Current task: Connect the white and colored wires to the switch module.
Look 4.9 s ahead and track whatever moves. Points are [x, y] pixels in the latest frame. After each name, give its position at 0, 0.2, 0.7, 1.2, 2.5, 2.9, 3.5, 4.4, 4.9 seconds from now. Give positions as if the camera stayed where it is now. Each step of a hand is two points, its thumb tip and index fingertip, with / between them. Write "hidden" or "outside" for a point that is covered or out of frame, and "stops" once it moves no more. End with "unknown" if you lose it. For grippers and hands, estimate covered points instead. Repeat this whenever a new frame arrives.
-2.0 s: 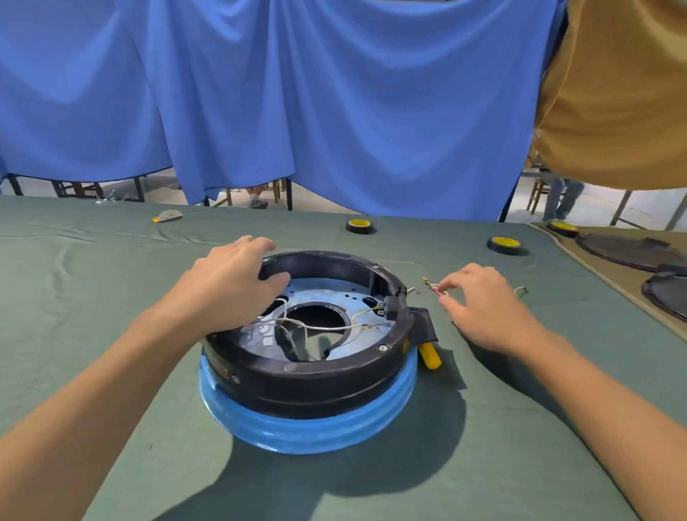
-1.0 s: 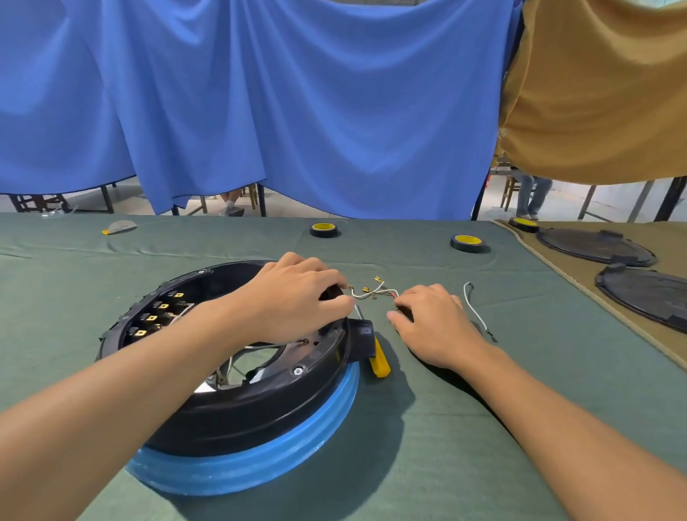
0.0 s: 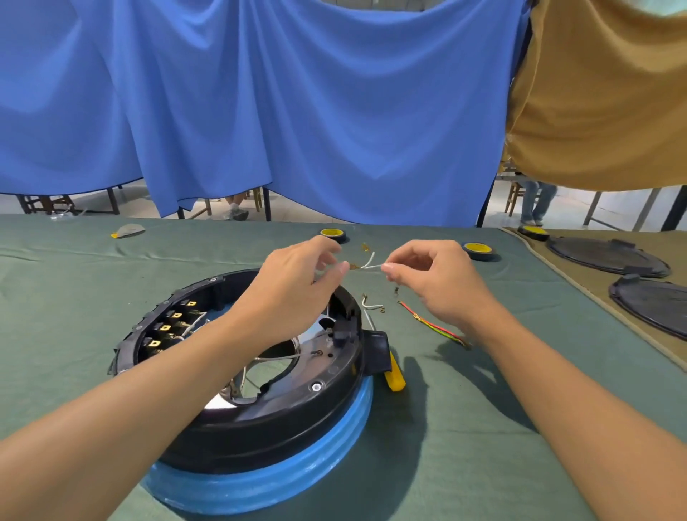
branched white wire with brass terminals: [370, 265] [346, 265] [289, 255] [222, 303] [198, 320] [197, 320] [196, 319] [192, 319] [177, 317]
left hand: [347, 259]/[344, 244] [334, 244]/[345, 244] [305, 233]/[315, 237] [170, 264]/[175, 258] [177, 303]/[186, 299] [177, 305]/[186, 303] [177, 303]/[192, 295] stops
right hand: [381, 265]/[383, 272] [355, 264]/[356, 271] [298, 250]/[295, 242] [245, 285]/[235, 288] [212, 311]/[204, 314] [211, 309]/[204, 312] [209, 306]/[204, 309] [191, 296]/[190, 300] [176, 315]/[180, 318]

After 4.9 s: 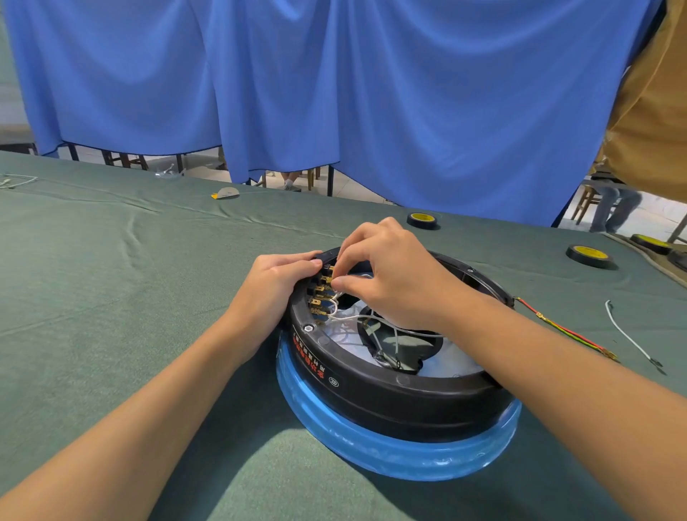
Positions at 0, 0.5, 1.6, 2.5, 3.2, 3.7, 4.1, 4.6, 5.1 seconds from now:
short white wire with brass terminals: hidden hidden hidden [499, 301] [496, 307] [527, 258] [517, 262] [521, 251] [466, 261]
left hand: [319, 266]/[341, 261] [319, 267]/[341, 263] [314, 266]/[329, 258] [386, 250]/[366, 250] [523, 296]/[499, 265] [504, 258]/[494, 234] [510, 245]/[503, 242] [510, 242]/[508, 239] [405, 210]/[409, 217]
right hand: [325, 277]/[326, 281] [325, 275]/[329, 278] [319, 274]/[328, 281] [522, 304]/[509, 301] [499, 300]/[499, 308] [523, 272]/[520, 267] [516, 274]/[512, 267] [528, 241]/[498, 249] [460, 249]/[451, 262]

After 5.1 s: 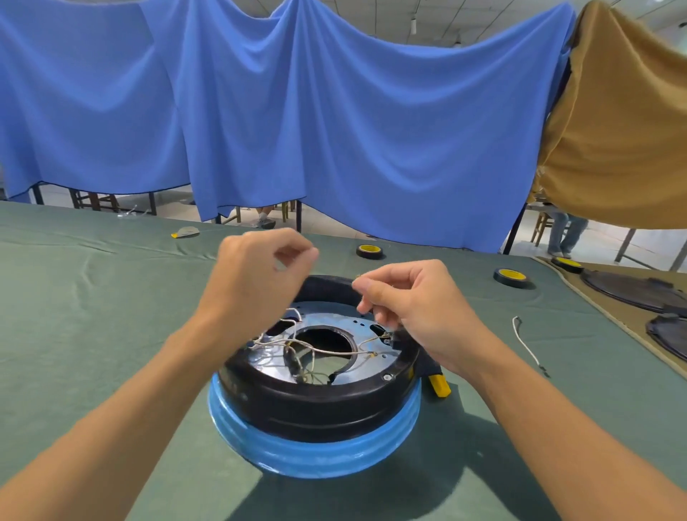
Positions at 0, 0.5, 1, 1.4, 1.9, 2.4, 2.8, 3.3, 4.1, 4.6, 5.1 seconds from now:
short white wire with brass terminals: [360, 290] [301, 305] [278, 306] [274, 308] [268, 311] [271, 310] [267, 310] [265, 314] [272, 318] stops
long white wire: [527, 346] [527, 346] [527, 346] [527, 346] [527, 346] [527, 346] [527, 346] [527, 346] [527, 346] [524, 338] [521, 330]
left hand: [312, 250]/[316, 256] [243, 282]/[258, 281] [232, 281]/[257, 286] [229, 284]/[253, 286] [216, 285]/[244, 271] [221, 286]/[252, 277] [219, 286]/[251, 293] [223, 285]/[253, 283] [245, 294]/[261, 282] [339, 305]/[317, 305] [449, 315]/[418, 306]
right hand: [356, 281]/[351, 291] [286, 314]/[287, 319] [256, 318]/[260, 323] [250, 321]/[254, 325] [249, 317]/[253, 326] [257, 317]/[256, 325] [251, 315]/[251, 321] [251, 317]/[255, 324] [271, 309]/[271, 316] [471, 329]/[468, 334] [542, 354]/[516, 348]

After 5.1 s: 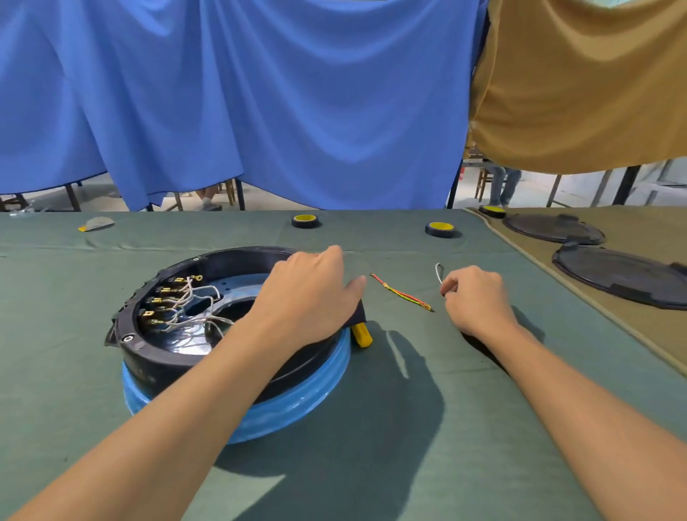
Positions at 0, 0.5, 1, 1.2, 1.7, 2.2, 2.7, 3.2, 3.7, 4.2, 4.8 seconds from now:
black and blue electric cooker body: [234, 338] [234, 338] [234, 338] [234, 338] [234, 338] [234, 338] [234, 338] [243, 343] [249, 342] [252, 342] [256, 342]
long white wire: [440, 275] [426, 289] [391, 251] [370, 237] [367, 207] [344, 179] [218, 232] [137, 289] [92, 329] [88, 333] [83, 331]
left hand: [362, 268]/[336, 264] [360, 271]/[356, 269] [384, 272]/[375, 270] [398, 272]/[378, 281] [387, 270]/[380, 278] [344, 247]/[343, 254] [252, 234]/[254, 246] [137, 268]/[170, 265] [137, 280]/[162, 264] [140, 276]/[183, 278] [141, 275]/[180, 276]
right hand: [461, 294]/[440, 293] [434, 287]/[436, 293] [401, 257]/[397, 248] [381, 253]/[379, 239] [371, 249]/[365, 240] [378, 225]/[367, 197] [264, 242]/[254, 235] [196, 278]/[195, 283] [168, 311]/[171, 316] [163, 309]/[165, 315] [170, 308]/[167, 315]

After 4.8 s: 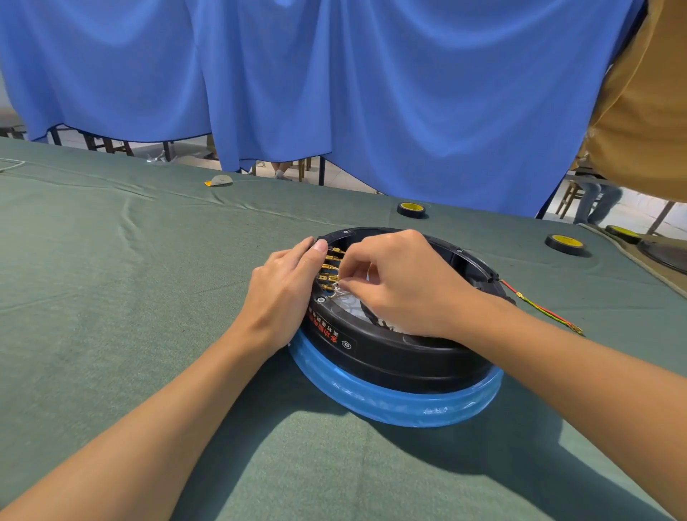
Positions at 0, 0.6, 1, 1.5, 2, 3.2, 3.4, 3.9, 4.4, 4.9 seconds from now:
black and blue electric cooker body: [399, 325] [402, 327] [400, 326] [399, 325] [398, 325] [407, 323] [407, 323] [394, 325] [376, 355] [383, 364]
long white wire: [337, 287] [337, 287] [337, 288] [333, 288] [330, 284] hidden hidden hidden [412, 375] [412, 375]
red, yellow and green wire bundle: [542, 308] [542, 308] [542, 308] [542, 308] [542, 308] [542, 308] [557, 305] [552, 306] [538, 304] [535, 304]
left hand: [322, 239]/[330, 245] [321, 238]/[336, 258] [323, 239]/[336, 252] [307, 261]/[316, 246] [311, 256]/[321, 240] [526, 328]/[526, 286] [536, 318]/[517, 265] [467, 247]/[442, 233] [414, 260]/[384, 252] [461, 268]/[464, 257]
right hand: [341, 276]/[336, 282] [340, 276]/[334, 282] [337, 279]/[331, 284] [336, 276]/[328, 281] [327, 274]/[325, 278] [546, 307]/[543, 302] [550, 307]/[545, 310] [554, 315]/[536, 309] [549, 314]/[532, 311] [543, 308]/[534, 311]

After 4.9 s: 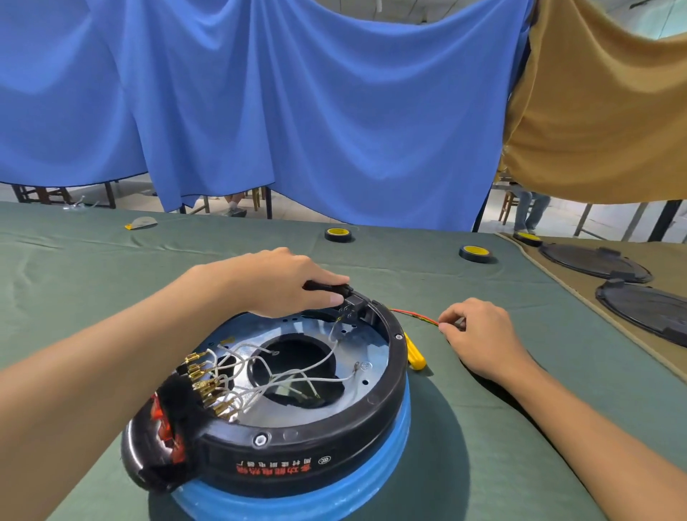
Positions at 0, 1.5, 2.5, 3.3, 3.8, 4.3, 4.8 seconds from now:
black and blue electric cooker body: [277, 397] [278, 423] [273, 429] [276, 431] [275, 429] [272, 423] [272, 423]
red, yellow and green wire bundle: [424, 318] [458, 340] stops
left hand: [345, 293]/[356, 281] [317, 325]/[322, 336] [318, 318]/[320, 334] [316, 315]/[321, 335] [318, 318]/[324, 334] [325, 318]/[314, 333] [326, 324]/[327, 334]
right hand: [442, 318]/[436, 322] [361, 327]/[359, 300] [367, 329]/[359, 302] [364, 351]/[347, 309] [370, 354]/[344, 310] [378, 354]/[344, 309] [378, 357]/[344, 315]

